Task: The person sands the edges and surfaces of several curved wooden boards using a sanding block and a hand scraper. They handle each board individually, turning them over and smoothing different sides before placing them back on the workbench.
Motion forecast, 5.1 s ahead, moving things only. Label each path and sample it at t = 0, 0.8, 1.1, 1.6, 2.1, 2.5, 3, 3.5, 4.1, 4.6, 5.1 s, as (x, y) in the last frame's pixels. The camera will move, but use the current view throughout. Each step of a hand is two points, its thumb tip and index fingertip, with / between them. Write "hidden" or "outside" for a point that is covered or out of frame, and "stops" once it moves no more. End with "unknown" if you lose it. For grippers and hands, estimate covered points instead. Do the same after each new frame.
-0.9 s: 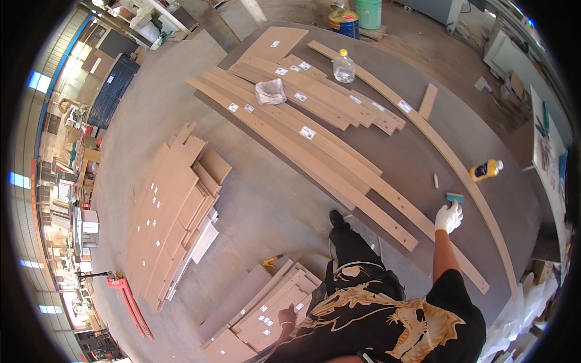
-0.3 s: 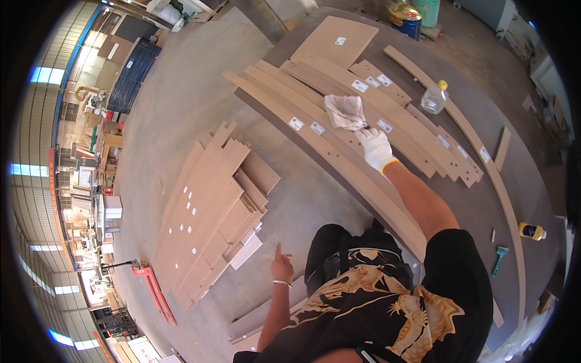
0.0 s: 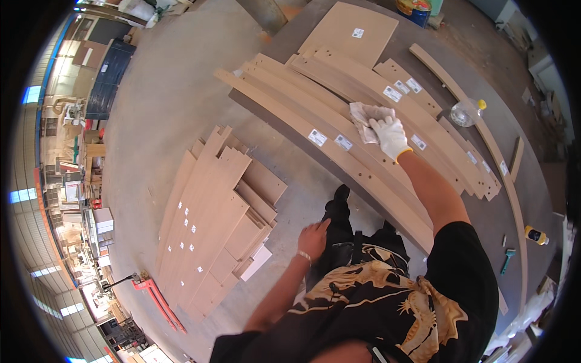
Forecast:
beige cloth rag: (368, 120) (429, 303) (400, 298) (362, 278) (358, 283) (345, 280) (346, 284) (343, 283) (348, 287) (378, 318) outside
long narrow wooden board: (386, 159) (386, 159) (407, 182) (408, 184) (407, 181) (412, 179) (429, 191) (429, 191) (437, 201) (431, 216) (431, 216)
second long narrow wooden board: (354, 171) (365, 177) (396, 196) (396, 196) (396, 196) (396, 196) (398, 197) (409, 198) (421, 200) (419, 220) (419, 220)
left hand: (323, 233)/(328, 218) (353, 174)/(364, 163) (381, 179)/(393, 167) (378, 170)/(391, 160) (361, 146)/(362, 143) (370, 140)/(384, 143) (372, 183)/(382, 177) (386, 182)/(400, 180) (382, 181)/(411, 171) (365, 173)/(393, 151) (381, 182)/(402, 150)
right hand: (379, 134)/(373, 122) (427, 317)/(432, 303) (398, 306)/(407, 297) (355, 283)/(365, 282) (346, 287)/(361, 292) (336, 282)/(348, 287) (337, 285)/(350, 289) (335, 281)/(347, 286) (343, 280)/(350, 285) (364, 311)/(374, 311) (397, 360)/(413, 352)

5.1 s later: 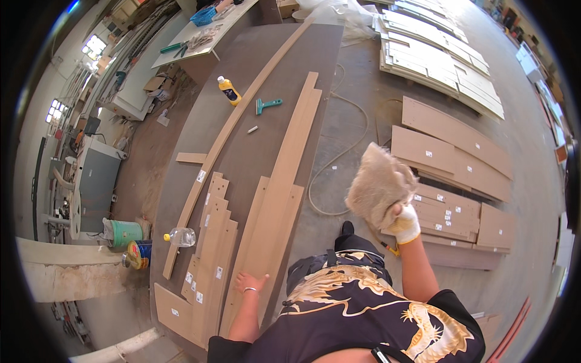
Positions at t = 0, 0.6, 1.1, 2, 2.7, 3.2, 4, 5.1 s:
beige cloth rag: (381, 186) (379, 167) (368, 146) (318, 103) (318, 113) (292, 111) (277, 125) (280, 139)
clear plastic bottle with yellow cap: (182, 238) (182, 238) (182, 238) (182, 238) (187, 255) (200, 172) (244, 143) (233, 158)
left hand: (268, 278)/(238, 269) (289, 219)/(268, 199) (279, 244)/(257, 242) (237, 104)/(229, 102) (196, 261)/(185, 276) (206, 188)/(194, 184) (249, 158)/(239, 147) (252, 247)/(242, 250)
right hand: (392, 208)/(383, 180) (384, 171)/(379, 164) (375, 144)/(371, 143) (325, 100)/(320, 102) (326, 107)/(318, 113) (298, 103)/(294, 108) (283, 117)/(279, 123) (285, 143)/(282, 139)

